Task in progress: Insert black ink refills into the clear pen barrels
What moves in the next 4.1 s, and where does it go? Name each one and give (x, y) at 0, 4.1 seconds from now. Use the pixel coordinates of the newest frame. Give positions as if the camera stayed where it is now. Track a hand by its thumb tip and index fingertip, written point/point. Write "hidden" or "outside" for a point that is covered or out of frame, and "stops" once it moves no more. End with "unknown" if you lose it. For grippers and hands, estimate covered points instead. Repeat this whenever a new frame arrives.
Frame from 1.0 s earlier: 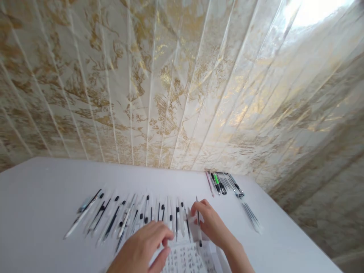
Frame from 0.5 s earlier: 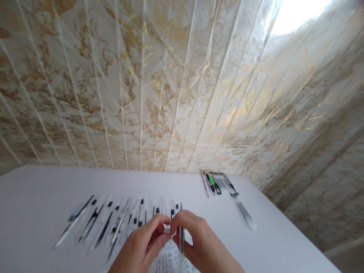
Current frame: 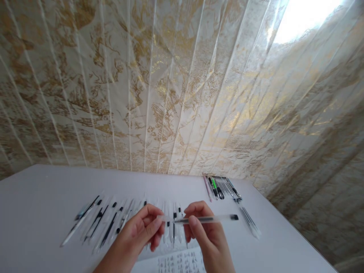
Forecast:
right hand: (193, 214)/(184, 218) (190, 204)/(193, 208)

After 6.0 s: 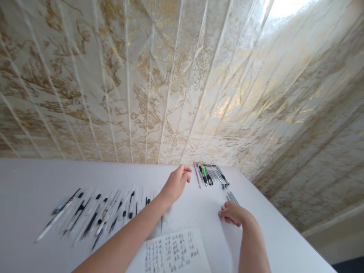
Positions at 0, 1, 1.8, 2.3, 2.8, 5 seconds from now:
clear pen barrel: hidden (156, 218) (170, 198) (172, 198) (153, 213) hidden
black ink refill: hidden (146, 201) (159, 182) (166, 179) (135, 218) hidden
left hand: (190, 174)/(192, 174) (144, 198)/(146, 216) (142, 188)/(141, 195) (136, 189)/(133, 201) unknown

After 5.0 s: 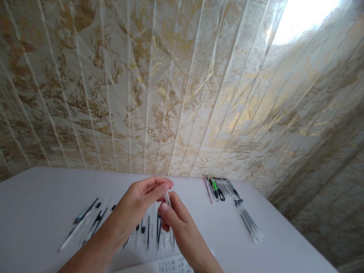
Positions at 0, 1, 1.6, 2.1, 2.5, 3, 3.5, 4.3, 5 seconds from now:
clear pen barrel: hidden (161, 195) (164, 197) (166, 199) (165, 203) (163, 207) (162, 210) stops
small black pen end plug: hidden hidden hidden (175, 197) (174, 199) (170, 203) hidden hidden (170, 208)
left hand: (169, 182)/(171, 190) (174, 191)/(174, 203) (171, 192)/(165, 201) (174, 197)/(169, 209) (174, 206)/(174, 217) (169, 210)/(162, 224) (167, 211)/(159, 225) (169, 210)/(162, 226) (169, 211)/(163, 225)

